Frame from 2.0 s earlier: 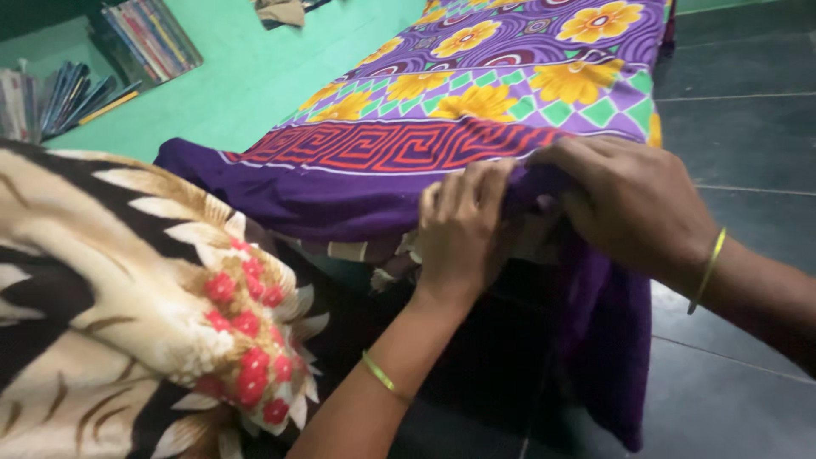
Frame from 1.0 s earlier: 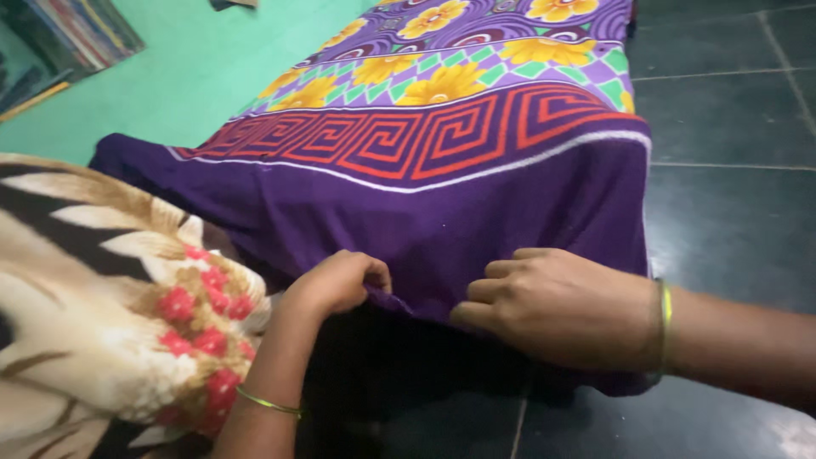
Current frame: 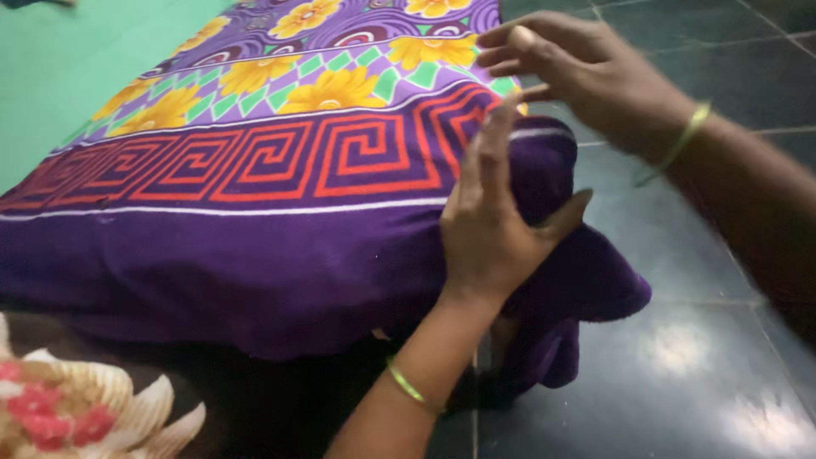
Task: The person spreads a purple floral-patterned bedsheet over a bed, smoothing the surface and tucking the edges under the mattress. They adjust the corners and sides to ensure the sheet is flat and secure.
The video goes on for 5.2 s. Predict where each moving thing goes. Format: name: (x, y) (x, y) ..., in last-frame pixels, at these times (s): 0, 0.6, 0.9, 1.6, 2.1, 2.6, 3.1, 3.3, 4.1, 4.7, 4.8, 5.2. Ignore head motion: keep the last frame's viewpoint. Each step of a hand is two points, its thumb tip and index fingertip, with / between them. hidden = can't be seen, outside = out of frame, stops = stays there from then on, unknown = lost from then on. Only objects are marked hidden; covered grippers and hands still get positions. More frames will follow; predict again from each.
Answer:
purple floral bedsheet: (325, 147) (409, 125) (423, 126) (403, 133) (384, 132) (395, 128) (370, 130) (387, 126) (436, 109) (463, 104) (446, 106) (424, 107)
left hand: (597, 192)/(505, 108) (547, 260)/(515, 187) (538, 258)/(496, 199) (546, 259)/(503, 200) (559, 255)/(509, 184) (572, 244)/(496, 148) (660, 211)/(676, 107) (656, 200)/(667, 115) (548, 187)/(539, 170) (612, 109)/(601, 119) (585, 166)/(576, 173) (550, 210)/(537, 199)
right hand: (517, 45)/(481, 48) (599, 173)/(570, 153) (632, 344)/(558, 312) (559, 190)/(550, 192) (537, 247)/(526, 253) (554, 251)/(540, 248) (560, 234)/(551, 229) (616, 158)/(598, 138) (624, 182)/(618, 186) (630, 220)/(600, 211) (630, 224)/(598, 213) (640, 242)/(605, 225)

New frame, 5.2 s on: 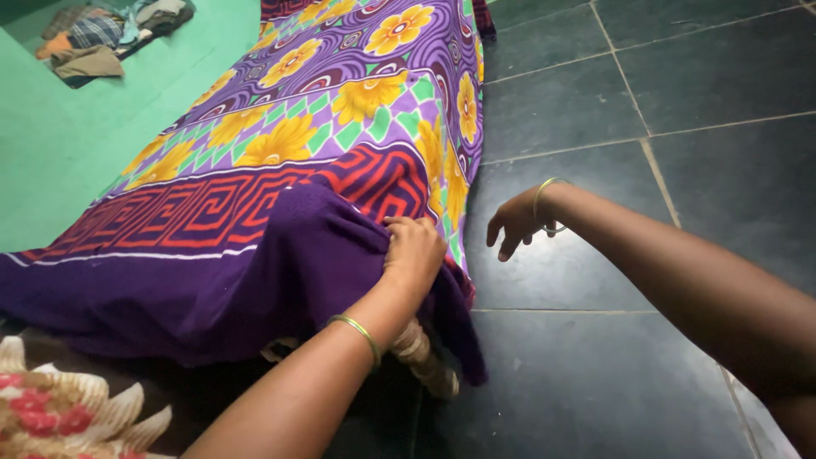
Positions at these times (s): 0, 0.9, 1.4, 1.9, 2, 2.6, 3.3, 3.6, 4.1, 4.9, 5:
purple floral bedsheet: (287, 166) (227, 157) (288, 149) (281, 164) (276, 171) (246, 180) (278, 144) (299, 161) (313, 158) (340, 160) (340, 160)
left hand: (423, 238)/(415, 228) (337, 62)/(340, 53) (434, 155)/(436, 152) (464, 268)/(459, 273) (459, 277)/(455, 280) (362, 228)/(356, 204) (325, 164)/(327, 152) (239, 170)/(314, 177) (272, 231)/(305, 225) (367, 132)/(365, 115) (380, 127)/(379, 112)
right hand: (503, 262)/(489, 245) (369, 183)/(354, 177) (354, 206)/(343, 202) (478, 213)/(474, 213) (463, 197)/(460, 196) (349, 189)/(326, 161) (384, 252)/(359, 230) (361, 189)/(343, 184) (356, 222)/(345, 214) (469, 221)/(455, 204) (499, 208)/(487, 196)

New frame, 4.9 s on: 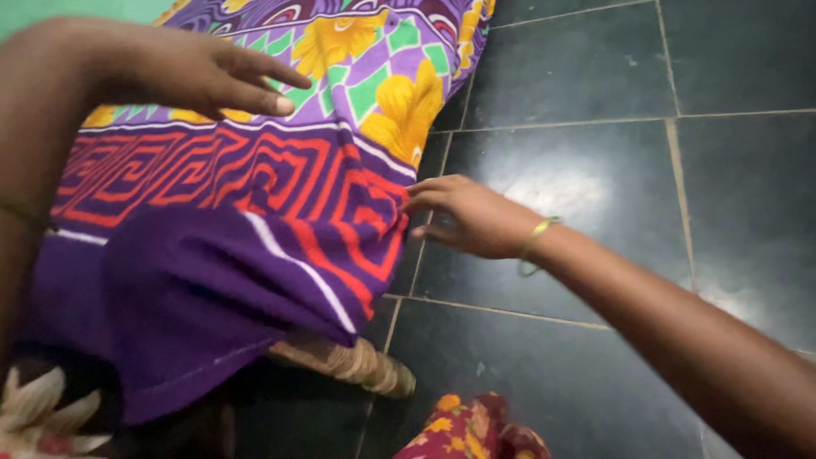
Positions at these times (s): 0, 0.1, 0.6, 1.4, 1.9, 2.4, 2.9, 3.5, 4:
purple floral bedsheet: (242, 159) (242, 159) (242, 159) (190, 7) (264, 7) (294, 41) (285, 107) (328, 43) (332, 36)
left hand: (285, 113)/(296, 82) (305, 107)/(317, 78) (383, 154)/(375, 112) (388, 165)/(384, 128) (385, 184)/(379, 171) (360, 193)/(356, 190) (389, 161)/(380, 119) (453, 85)/(431, 59) (439, 73)/(438, 68)
right hand: (419, 243)/(406, 216) (461, 228)/(450, 206) (528, 155)/(525, 136) (417, 2)/outside (413, 8)/(429, 21) (420, 14)/(428, 27) (442, 19)/(446, 29) outside outside

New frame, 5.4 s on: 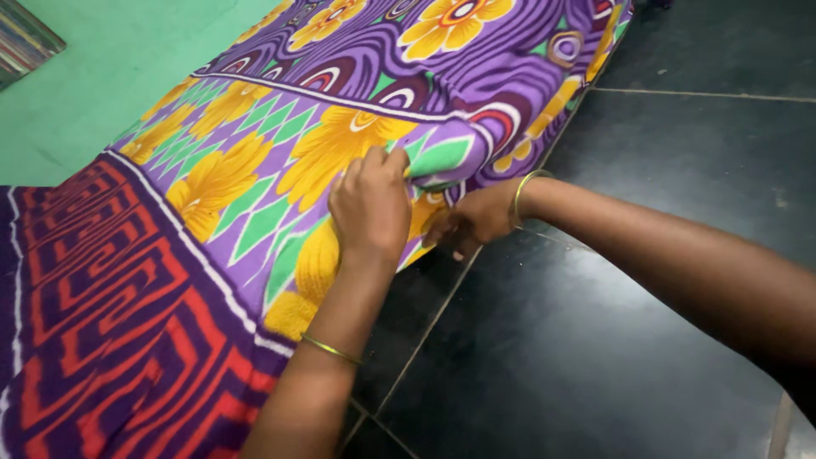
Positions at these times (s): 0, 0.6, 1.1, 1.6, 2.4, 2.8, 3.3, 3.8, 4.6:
purple floral bedsheet: (274, 185) (252, 181) (268, 191) (276, 195) (269, 189) stops
left hand: (393, 171)/(399, 167) (367, 112)/(353, 96) (409, 185)/(409, 172) (429, 209)/(428, 208) (404, 292)/(386, 216) (314, 227)/(292, 190) (314, 234)/(290, 208) (469, 222)/(467, 164) (559, 78)/(555, 39)
right hand: (458, 258)/(429, 246) (404, 185)/(406, 177) (421, 162)/(421, 153) (471, 210)/(463, 205) (345, 186)/(329, 148) (339, 301)/(308, 266) (353, 246)/(323, 213) (507, 143)/(498, 109) (547, 124)/(548, 109)

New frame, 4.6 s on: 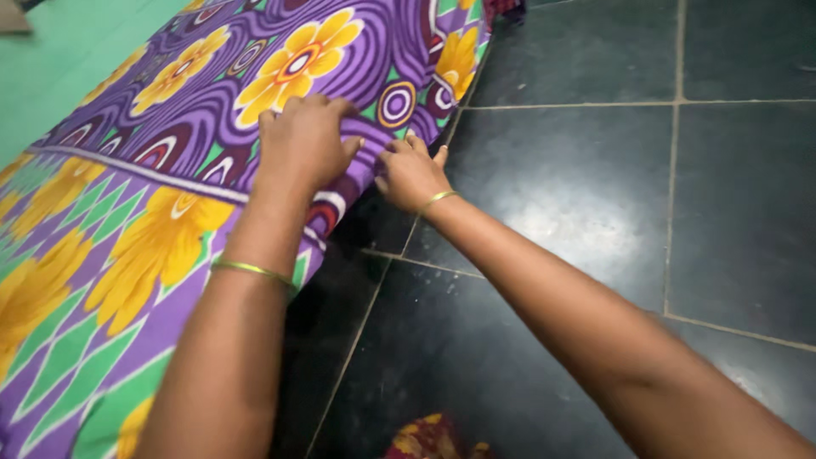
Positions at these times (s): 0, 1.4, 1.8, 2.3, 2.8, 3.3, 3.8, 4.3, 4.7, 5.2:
purple floral bedsheet: (191, 185) (191, 185) (191, 185) (213, 153) (217, 141) (206, 117) (184, 130) (184, 135) stops
left hand: (360, 147)/(350, 109) (361, 78)/(365, 77) (365, 74)/(363, 68) (330, 84)/(316, 73) (359, 111)/(330, 75) (369, 104)/(336, 34) (303, 72)/(291, 32) (267, 34)/outside (288, 44)/(281, 2) (336, 84)/(329, 62)
right hand: (378, 181)/(379, 165) (397, 78)/(397, 63) (390, 52)/(389, 41) (404, 69)/(420, 86) (383, 62)/(384, 84) outside/(382, 11) (351, 24)/(354, 40) (313, 127)/(313, 121) (320, 100)/(323, 92) (376, 88)/(380, 81)

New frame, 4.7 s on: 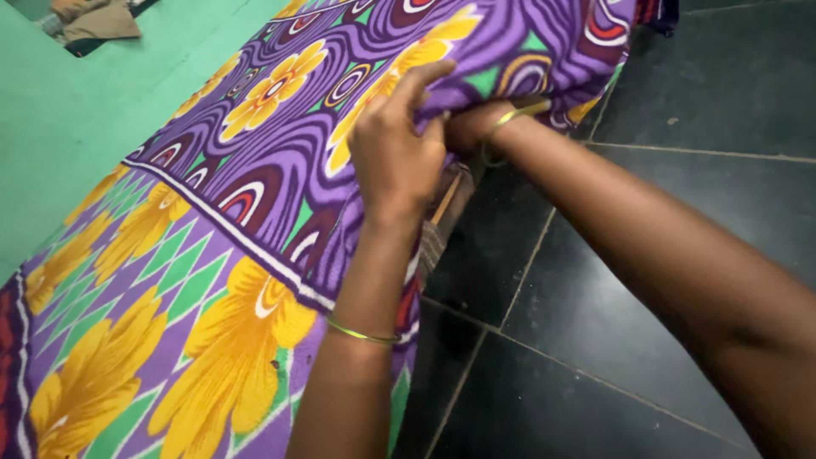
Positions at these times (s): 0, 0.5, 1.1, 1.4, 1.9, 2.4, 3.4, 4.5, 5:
purple floral bedsheet: (281, 210) (281, 213) (285, 215) (286, 214) (244, 250) stops
left hand: (437, 114)/(443, 60) (483, 158)/(478, 127) (485, 162)/(479, 145) (521, 200)/(510, 166) (404, 86)/(379, 66) (352, 175)/(318, 149) (530, 180)/(531, 108) (558, 19)/outside (531, 45)/(529, 14)
right hand: (439, 156)/(443, 143) (521, 149)/(522, 136) (525, 185)/(518, 173) (572, 123)/(574, 112) (402, 153)/(385, 123) (403, 415)/(338, 390) (584, 135)/(579, 88) (765, 160)/(750, 115) (672, 68)/(666, 34)

